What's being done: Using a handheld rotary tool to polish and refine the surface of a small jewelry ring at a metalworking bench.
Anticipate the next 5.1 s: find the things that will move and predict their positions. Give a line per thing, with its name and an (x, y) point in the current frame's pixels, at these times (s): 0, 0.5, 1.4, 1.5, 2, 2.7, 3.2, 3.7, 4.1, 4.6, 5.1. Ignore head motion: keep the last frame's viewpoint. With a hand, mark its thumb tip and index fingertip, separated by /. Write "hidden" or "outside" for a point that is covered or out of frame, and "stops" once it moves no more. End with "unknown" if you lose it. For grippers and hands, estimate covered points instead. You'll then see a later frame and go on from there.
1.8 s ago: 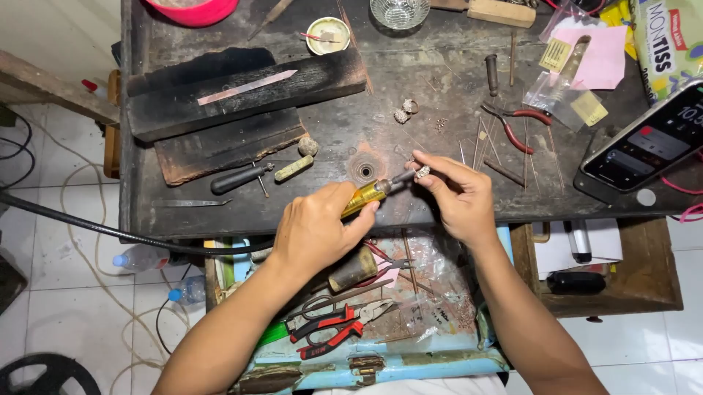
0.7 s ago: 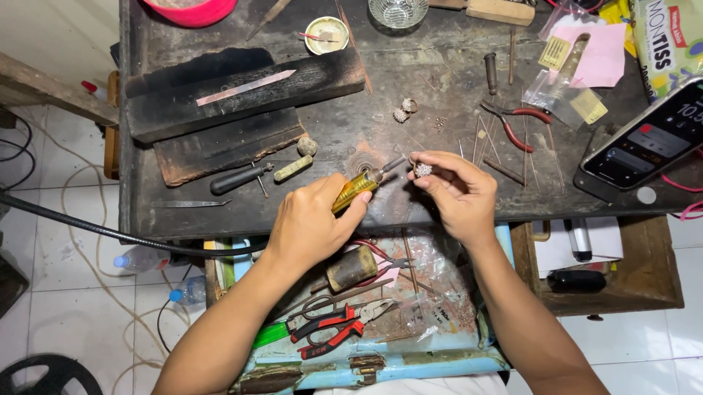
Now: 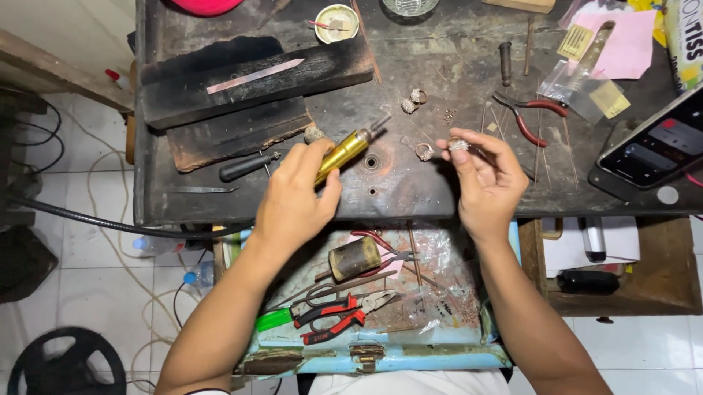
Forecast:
gold rotary tool handpiece with black flexible shaft: (344, 153) (120, 332) hidden hidden hidden hidden hidden hidden hidden hidden hidden
left hand: (333, 174)/(334, 147) (115, 345)/(117, 334) (288, 295)/(291, 296) (270, 298)/(292, 294) (295, 289)/(295, 290) (289, 152)/(312, 143) (377, 187)/(394, 175) (389, 181)/(401, 176) (390, 181)/(401, 174) (387, 184)/(397, 179) (384, 181)/(394, 177)

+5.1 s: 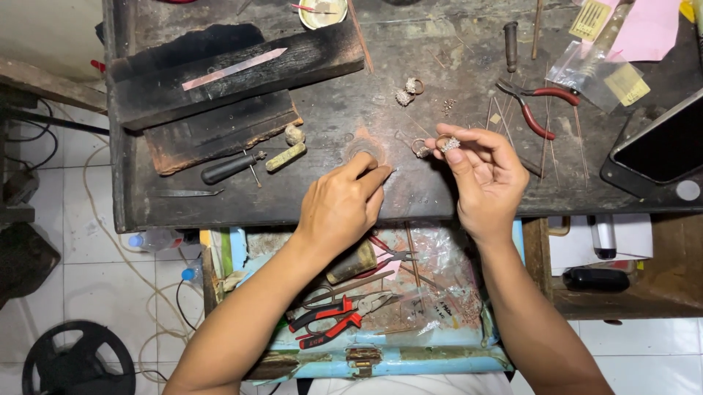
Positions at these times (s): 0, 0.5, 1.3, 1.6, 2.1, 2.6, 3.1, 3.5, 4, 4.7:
silver cluster ring: (448, 144) (446, 144) (443, 162) (443, 176) stops
left hand: (376, 184)/(387, 178) (378, 184)/(389, 178) (397, 180)/(414, 166) (408, 193)/(428, 179) (405, 197)/(426, 190) (407, 198)/(426, 191) (407, 197)/(426, 192) (406, 197)/(424, 193) (405, 194)/(429, 188) (406, 196)/(429, 187)
right hand: (451, 148)/(458, 134) (444, 155)/(454, 133) (437, 173)/(452, 150) (432, 188)/(449, 164) (437, 193)/(450, 170) stops

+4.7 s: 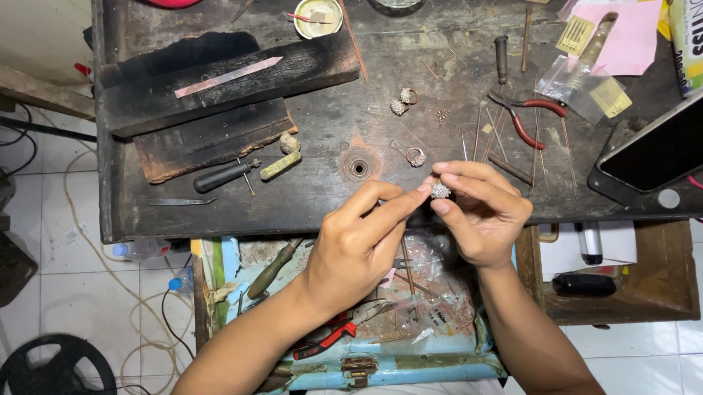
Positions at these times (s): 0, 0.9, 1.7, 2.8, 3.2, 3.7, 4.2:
left hand: (405, 206)/(428, 197) (400, 204)/(424, 197) (397, 206)/(420, 199) (396, 215)/(420, 209) (397, 228)/(418, 204) stops
right hand: (434, 200)/(446, 177) (432, 201)/(441, 178) (428, 202)/(437, 180) (427, 202)/(431, 188) (436, 206)/(433, 190) (443, 204)/(440, 190) (429, 209)/(435, 187)

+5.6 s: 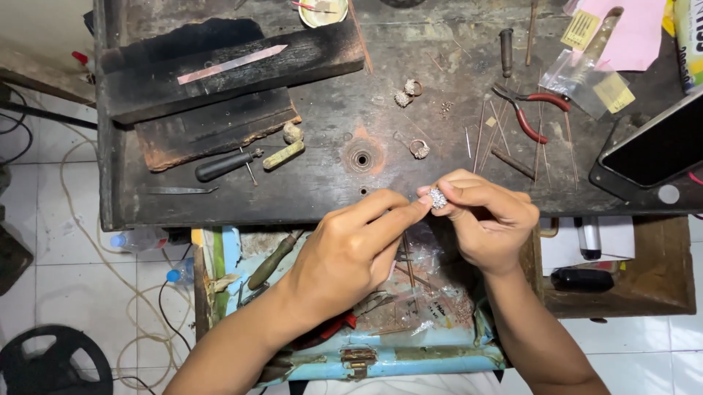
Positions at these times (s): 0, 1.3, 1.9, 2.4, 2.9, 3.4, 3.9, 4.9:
thin reddish needle file: hidden hidden (312, 233) (359, 257) (368, 262) (367, 247) (365, 247) (370, 267)
left hand: (398, 223)/(425, 204) (398, 227)/(426, 207) (382, 207)/(396, 187) (409, 235)/(416, 233) (411, 233)/(418, 228) (408, 225)/(408, 225) (415, 224)/(406, 226) (421, 232)/(402, 234)
right hand: (439, 191)/(438, 194) (438, 207)/(448, 198) (440, 214)/(445, 199) (439, 222)/(442, 202) (436, 220)/(440, 201) (431, 212)/(438, 202) (433, 207)/(438, 201) (433, 205)/(436, 200)

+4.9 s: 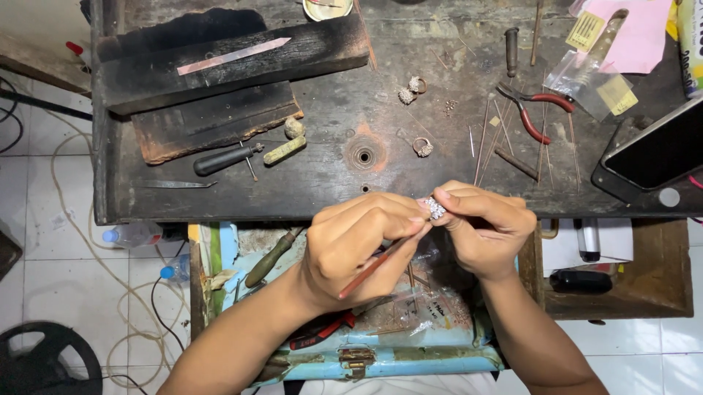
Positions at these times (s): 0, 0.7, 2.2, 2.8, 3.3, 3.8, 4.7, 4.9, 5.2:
silver cluster ring: (435, 208) (443, 214) (447, 216) (448, 215) (447, 213) (456, 213) (455, 215) (453, 214) (451, 204)
thin reddish needle file: (376, 264) (360, 279) (358, 278) (359, 282) (357, 276) (346, 315) (345, 314) (342, 310) (354, 303)
left hand: (428, 229)/(410, 231) (427, 237)/(411, 242) (425, 243)/(409, 250) (417, 244)/(420, 246) (408, 240)/(420, 241) (426, 258)/(412, 259) (425, 253)/(409, 253) (422, 252)/(399, 257) (367, 277)/(369, 268)
right hand: (436, 203)/(440, 198) (444, 217)/(446, 205) (448, 210)/(449, 208) (451, 209)/(451, 209) (447, 210)/(449, 206) (452, 226)/(473, 215) (447, 228)/(474, 215) (444, 227)/(471, 215) (439, 217)/(469, 206)

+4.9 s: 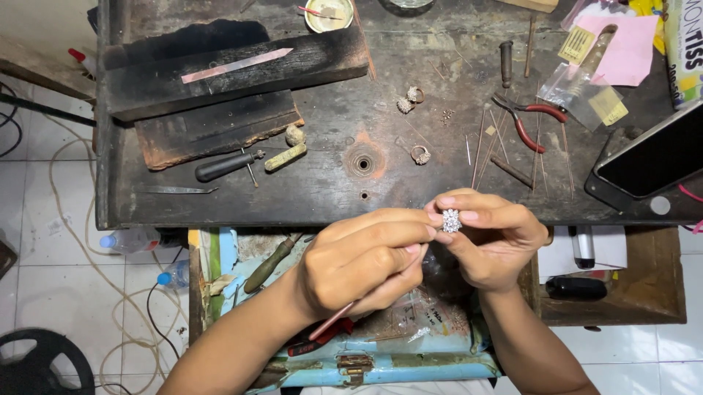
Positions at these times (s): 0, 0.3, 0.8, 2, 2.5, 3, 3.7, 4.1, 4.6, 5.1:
gold rotary tool handpiece with black flexible shaft: hidden hidden hidden outside (342, 276) (344, 279) (350, 287) (348, 199) stops
silver cluster ring: (450, 221) (448, 211) (442, 205) (426, 187) (419, 195) (417, 193) (421, 183) (419, 176) (412, 178) (412, 179)
thin reddish needle file: (343, 313) (354, 307) (364, 301) (364, 301) hidden hidden hidden hidden hidden hidden
left hand: (420, 257)/(398, 261) (366, 282)/(368, 273) unknown
right hand: (441, 233)/(468, 222) (436, 223)/(466, 213) (432, 220)/(457, 207) (419, 203)/(433, 182) (425, 186)/(417, 176) (415, 189)/(411, 175) (416, 198)/(425, 163) (413, 186)/(420, 154) (410, 187)/(416, 159) (405, 185)/(408, 160)

